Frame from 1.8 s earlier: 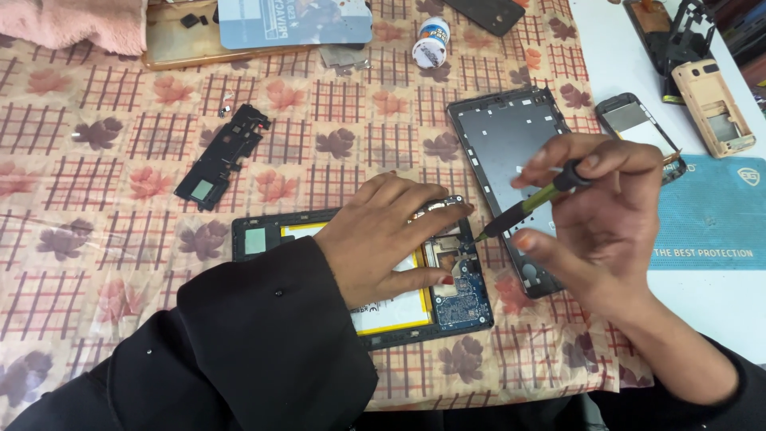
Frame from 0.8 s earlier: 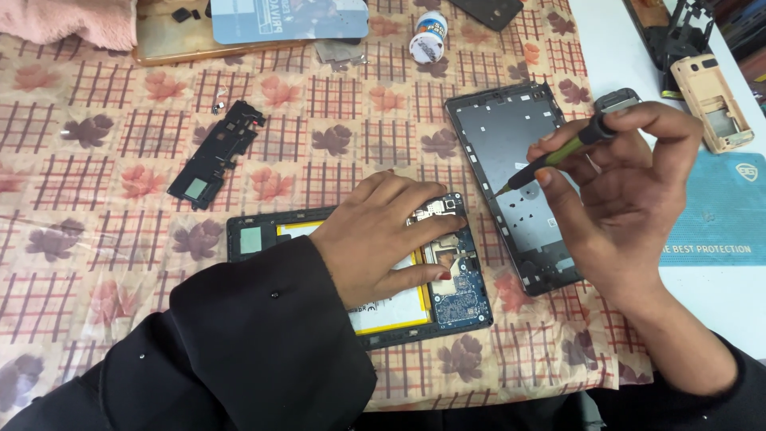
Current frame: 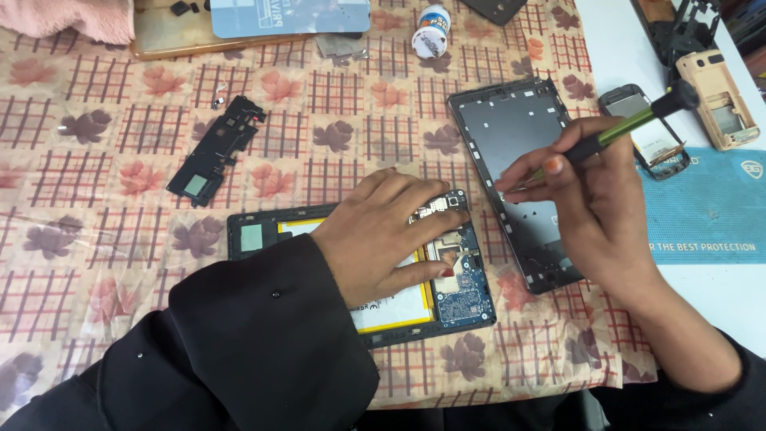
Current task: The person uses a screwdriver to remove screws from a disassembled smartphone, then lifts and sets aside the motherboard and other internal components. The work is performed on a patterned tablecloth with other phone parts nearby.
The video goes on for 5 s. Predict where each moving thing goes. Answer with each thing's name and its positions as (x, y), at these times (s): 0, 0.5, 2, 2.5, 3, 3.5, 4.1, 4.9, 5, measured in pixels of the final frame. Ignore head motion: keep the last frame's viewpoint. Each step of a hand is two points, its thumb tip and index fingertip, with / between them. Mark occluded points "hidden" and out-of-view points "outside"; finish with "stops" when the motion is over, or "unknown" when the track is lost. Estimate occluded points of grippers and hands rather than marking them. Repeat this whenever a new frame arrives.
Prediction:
black and green screwdriver: (604, 139) (522, 205) (532, 222) (526, 230) (529, 224) (524, 221) (550, 202) (522, 265) (513, 256)
left hand: (446, 268)/(459, 215) (426, 243)/(458, 199) (424, 242)/(455, 208) (424, 243)/(453, 213) (437, 287)/(450, 271) (441, 282)/(451, 268) (461, 275)/(455, 261) (453, 250)/(468, 240) (449, 248)/(467, 235)
right hand: (552, 162)/(556, 150) (487, 253)/(520, 177) (532, 239)/(592, 177) (515, 258)/(576, 194) (530, 238)/(587, 180) (523, 243)/(580, 181) (546, 214)/(625, 156) (493, 259)/(508, 224) (501, 243)/(513, 210)

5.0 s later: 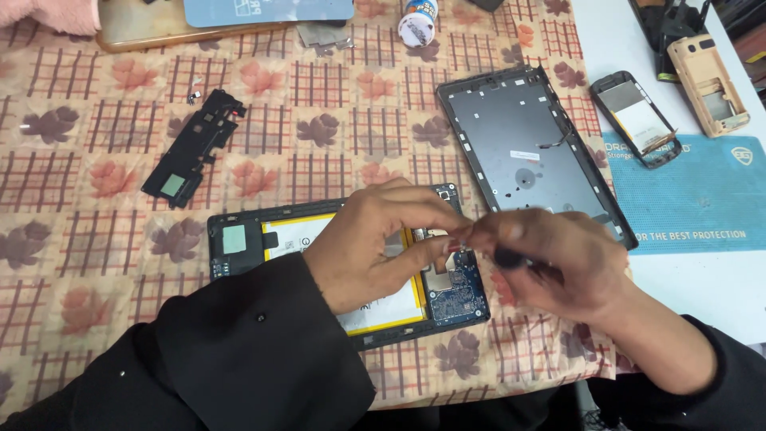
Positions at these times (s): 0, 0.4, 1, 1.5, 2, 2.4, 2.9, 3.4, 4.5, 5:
black and green screwdriver: (511, 256) (568, 149) (533, 179) (546, 179) (546, 176) (545, 178) (528, 171) (534, 171) (531, 172) (553, 166)
left hand: (445, 249)/(463, 235) (412, 213)/(426, 181) (433, 250)/(447, 187) stops
right hand: (498, 242)/(512, 209) (532, 160)/(576, 99) (559, 173)/(614, 136) (573, 170)/(642, 160) (574, 161)/(635, 155) (569, 164)/(634, 154) (520, 195)/(575, 136) (523, 198)/(584, 141) (526, 191)/(594, 143) (558, 171)/(635, 132)

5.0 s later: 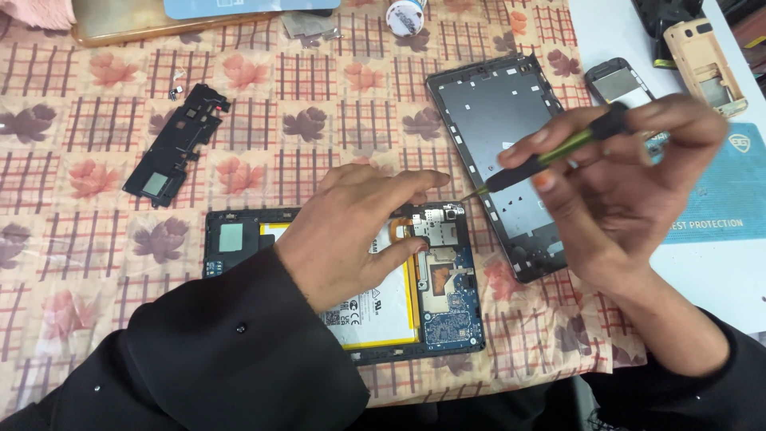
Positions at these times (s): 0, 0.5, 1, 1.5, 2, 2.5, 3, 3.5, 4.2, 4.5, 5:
black and green screwdriver: (548, 158) (484, 170) (471, 175) (468, 176) (511, 145) (565, 106) (546, 188) (523, 177) (488, 155) (489, 150) (495, 151)
left hand: (424, 247)/(435, 178) (424, 249)/(439, 178) (412, 222)/(439, 180) (411, 220)/(434, 178) (412, 222)/(430, 177) (411, 218)/(429, 180) (406, 228)/(428, 177) stops
right hand: (553, 163)/(633, 122) (478, 212)/(468, 195) (469, 221)/(458, 202) (473, 222)/(468, 200) (517, 165)/(518, 151) (562, 149)/(548, 137) (540, 201)/(620, 188) (507, 193)/(579, 181) (474, 163)/(522, 100) (485, 165)/(535, 114) (485, 169)/(546, 101)

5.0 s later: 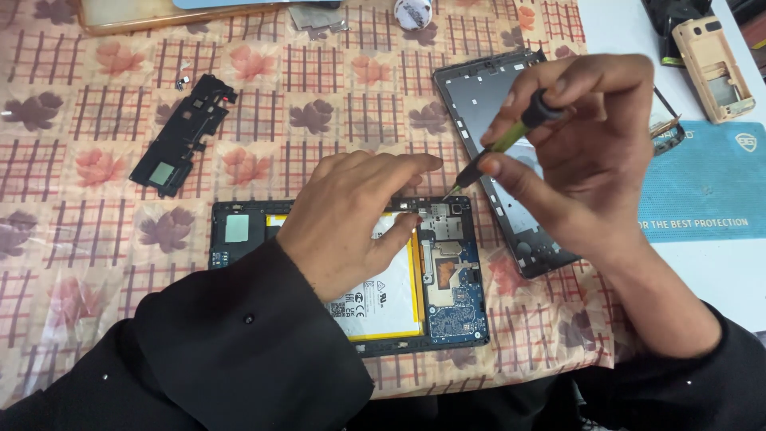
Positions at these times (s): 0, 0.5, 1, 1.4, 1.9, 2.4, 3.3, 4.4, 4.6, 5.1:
black and green screwdriver: (503, 144) (502, 141) (503, 132) (531, 119) (469, 181) (439, 201) (463, 167) (499, 128) (518, 148) (490, 154)
left hand: (411, 219)/(428, 164) (410, 219)/(428, 165) (411, 218)/(428, 168) (410, 219)/(429, 170) (406, 208)/(417, 165) (401, 211)/(402, 173) (406, 205)/(416, 164) (403, 209)/(412, 165) stops
right hand: (492, 162)/(556, 93) (501, 153)/(561, 95) (498, 149)/(563, 88) (520, 138)/(572, 72) (448, 205)/(442, 115) (467, 218)/(447, 156) (483, 179)/(468, 139) (509, 139)/(516, 85) (519, 142)/(562, 78) (496, 154)/(549, 111)

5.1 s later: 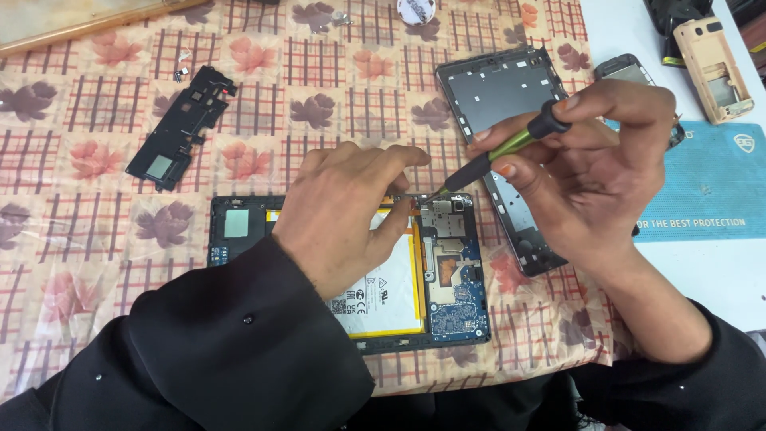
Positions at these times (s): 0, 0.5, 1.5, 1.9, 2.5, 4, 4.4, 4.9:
black and green screwdriver: (503, 151) (489, 152) (502, 161) (500, 157) (500, 157) (547, 131) (523, 137) (500, 153)
left hand: (404, 205)/(417, 164) (405, 208)/(419, 163) (409, 208)/(422, 161) (409, 210)/(421, 162) (409, 207)/(420, 165) (419, 222)/(420, 213) (412, 221)/(419, 212) (432, 192)/(430, 180)
right hand: (508, 150)/(566, 107) (467, 178)/(542, 109) (488, 177)/(561, 120) (488, 171)/(557, 114) (489, 169)/(559, 115) (521, 143)/(619, 67) (508, 150)/(581, 81) (471, 205)/(459, 185)

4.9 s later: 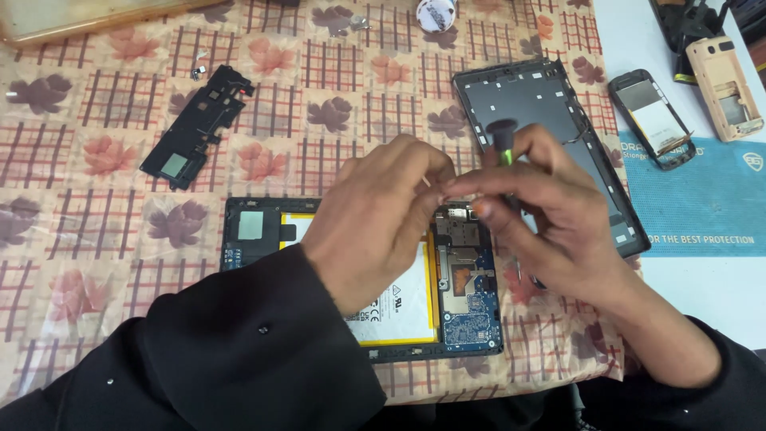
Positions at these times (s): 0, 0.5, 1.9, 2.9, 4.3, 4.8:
black and green screwdriver: (506, 162) (551, 187) (635, 130) (520, 188) (508, 180) (509, 174)
left hand: (439, 199)/(437, 187) (456, 214)/(464, 208) (440, 259)/(470, 197) (425, 249)/(451, 203) (424, 237)/(451, 200) (424, 237)/(445, 205)
right hand: (476, 212)/(465, 192) (465, 219)/(485, 199) (609, 156)/(726, 51) (488, 218)/(575, 152) (496, 201)/(553, 140) (505, 196)/(562, 129)

